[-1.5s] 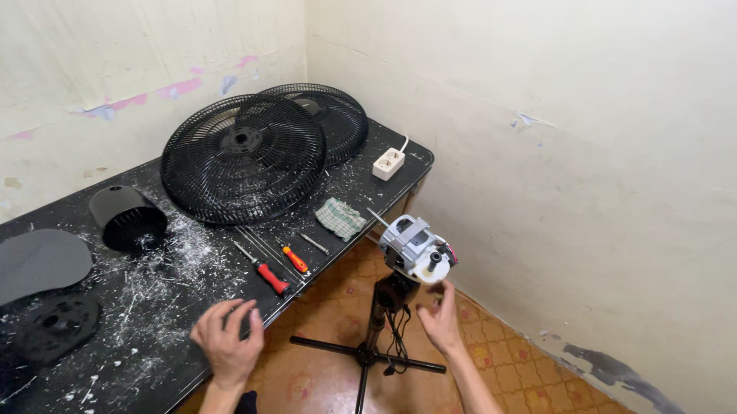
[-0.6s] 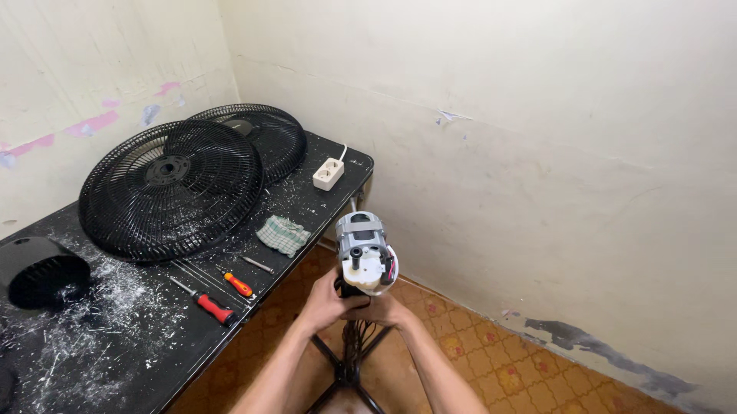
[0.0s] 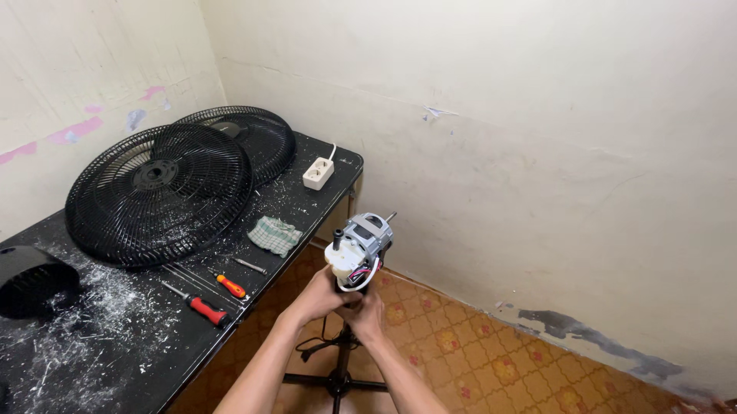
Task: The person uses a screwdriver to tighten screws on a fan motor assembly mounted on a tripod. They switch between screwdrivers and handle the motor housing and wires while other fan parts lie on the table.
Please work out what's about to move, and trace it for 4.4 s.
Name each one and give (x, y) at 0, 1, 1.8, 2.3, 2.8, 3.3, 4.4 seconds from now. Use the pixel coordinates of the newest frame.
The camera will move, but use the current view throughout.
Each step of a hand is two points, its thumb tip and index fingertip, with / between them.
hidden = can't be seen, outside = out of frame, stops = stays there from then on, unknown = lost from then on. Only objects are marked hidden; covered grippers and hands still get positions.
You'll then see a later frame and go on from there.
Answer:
fan motor assembly on black stand: (358, 248) (336, 243) (336, 246) (331, 245) (335, 246) (334, 247) (337, 253)
left hand: (358, 300)/(354, 270) (344, 284)/(343, 269) (307, 280)/(306, 275) (309, 278)/(307, 270) (310, 286)/(305, 274) (309, 286)/(309, 278) (311, 294)/(310, 281)
right hand: (336, 306)/(358, 281) (336, 297)/(351, 275) (332, 282)/(334, 267) (331, 280)/(335, 268) (331, 286)/(327, 278) (324, 285)/(323, 280) (332, 295)/(332, 291)

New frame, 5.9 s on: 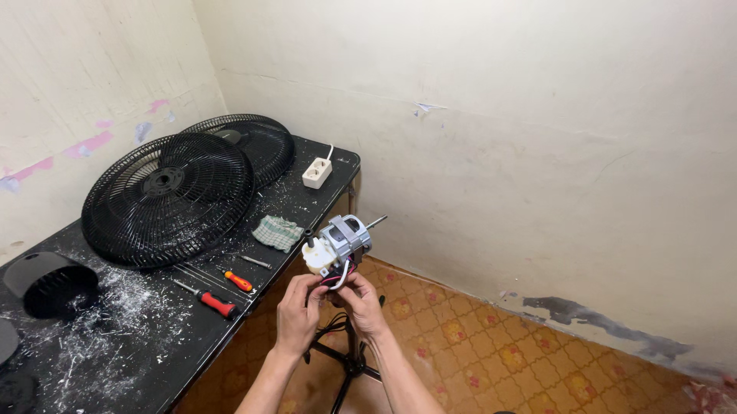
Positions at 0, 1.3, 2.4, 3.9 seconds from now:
fan motor assembly on black stand: (337, 246) (337, 245) (334, 244) (360, 217)
left hand: (322, 286)/(318, 278) (319, 290)/(325, 276) (330, 294)/(332, 281) (366, 257)/(338, 236)
right hand: (341, 287)/(339, 285) (338, 294)/(336, 286) (354, 291)/(355, 270) (362, 275)/(357, 257)

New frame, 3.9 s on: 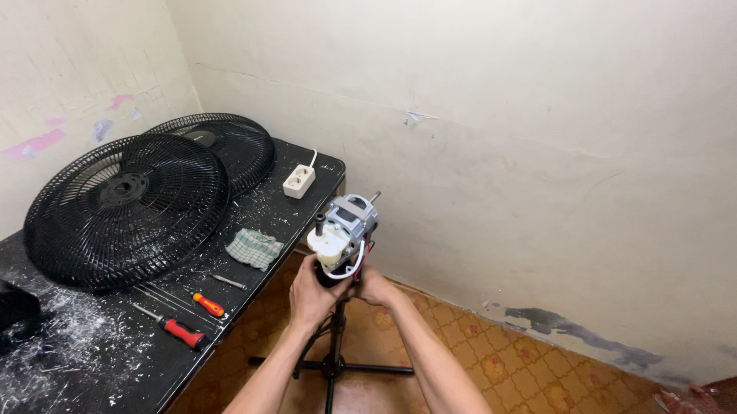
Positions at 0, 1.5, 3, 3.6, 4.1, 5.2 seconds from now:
fan motor assembly on black stand: (343, 232) (321, 255) (319, 251) (310, 246) (322, 248) (326, 247)
large red and black screwdriver: (176, 329) (168, 343) (379, 321) (355, 328) stops
left hand: (349, 279)/(319, 256) (171, 325)/(141, 325) (330, 292)/(323, 266) (333, 283)/(315, 260) (320, 249)/(316, 206) (330, 248)/(331, 218)
right hand: (344, 294)/(339, 273) (339, 335)/(361, 289) (385, 330)/(374, 311) (360, 336)/(355, 309) (358, 335)/(348, 311) (359, 326)/(342, 317)

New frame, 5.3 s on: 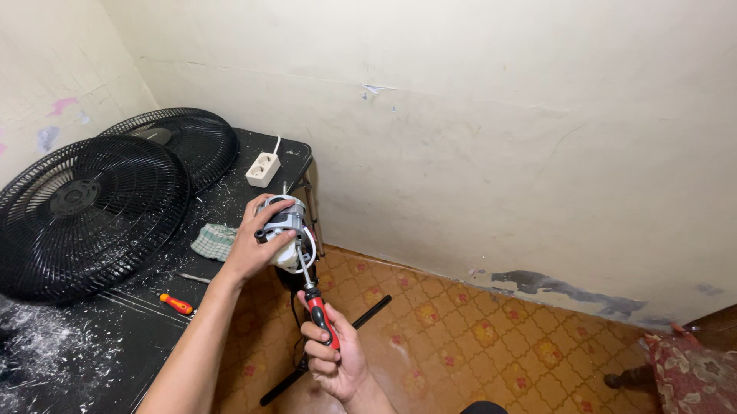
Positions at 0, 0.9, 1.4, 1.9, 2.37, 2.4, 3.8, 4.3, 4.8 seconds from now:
large red and black screwdriver: (317, 309) (316, 305) (316, 313) (314, 308) (322, 302) (322, 302) (305, 314) (317, 293) (318, 340)
left hand: (293, 237)/(291, 205) (289, 238)/(291, 207) (289, 239)/(289, 207) (285, 237)/(286, 207) (282, 239)/(283, 207) (282, 238)/(282, 207) (280, 240)/(284, 209) (278, 235)/(282, 204) (253, 279)/(240, 280)
right hand: (329, 308)/(302, 295) (311, 307)/(303, 291) (313, 319)/(313, 291) (322, 307)/(310, 286) (317, 322)/(315, 281) (314, 321)/(315, 281) (313, 313)/(303, 289) (320, 320)/(311, 275) (316, 350)/(322, 320)

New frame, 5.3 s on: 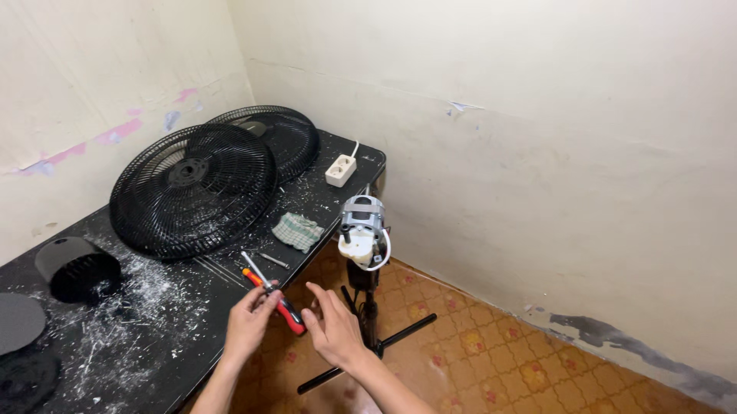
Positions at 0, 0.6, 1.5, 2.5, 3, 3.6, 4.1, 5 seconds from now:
large red and black screwdriver: (281, 305) (233, 297) (233, 290) stops
small orange and yellow screwdriver: (252, 277) (252, 277) (274, 272) (375, 281) (376, 279) (375, 282) (375, 282) (376, 263)
left hand: (277, 296)/(276, 285) (228, 283)/(217, 292) (226, 276)/(220, 278) (362, 212)/(376, 201) (354, 216)/(371, 204) (352, 215)/(370, 205) (352, 216)/(369, 205) (345, 212)/(356, 193)
right hand: (305, 314)/(310, 287) (270, 268)/(270, 256) (272, 281)/(278, 276) (382, 275)/(364, 271) (383, 275)/(366, 272) (383, 276)/(365, 273) (382, 276)/(365, 273) (373, 270)/(382, 251)

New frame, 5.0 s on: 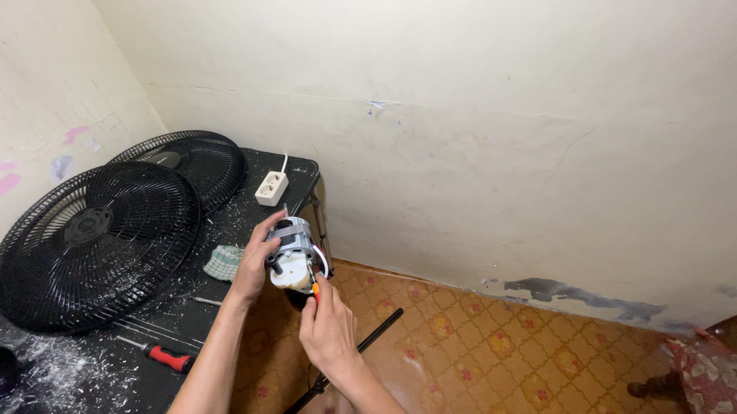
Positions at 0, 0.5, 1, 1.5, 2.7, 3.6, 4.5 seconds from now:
small orange and yellow screwdriver: (316, 291) (315, 289) (317, 293) (306, 291) (306, 293) (305, 296) (291, 325)
left hand: (272, 243)/(282, 219) (286, 287)/(299, 294) (306, 279)/(313, 290) (294, 275)/(312, 282) (296, 277)/(314, 286) (300, 276)/(315, 283) (297, 303)/(308, 317)
right hand: (314, 299)/(320, 276) (311, 289)/(325, 269) (304, 295)/(328, 269) (312, 301)/(305, 298) (318, 296)/(294, 304) (323, 285)/(321, 282) (298, 319)/(313, 295)

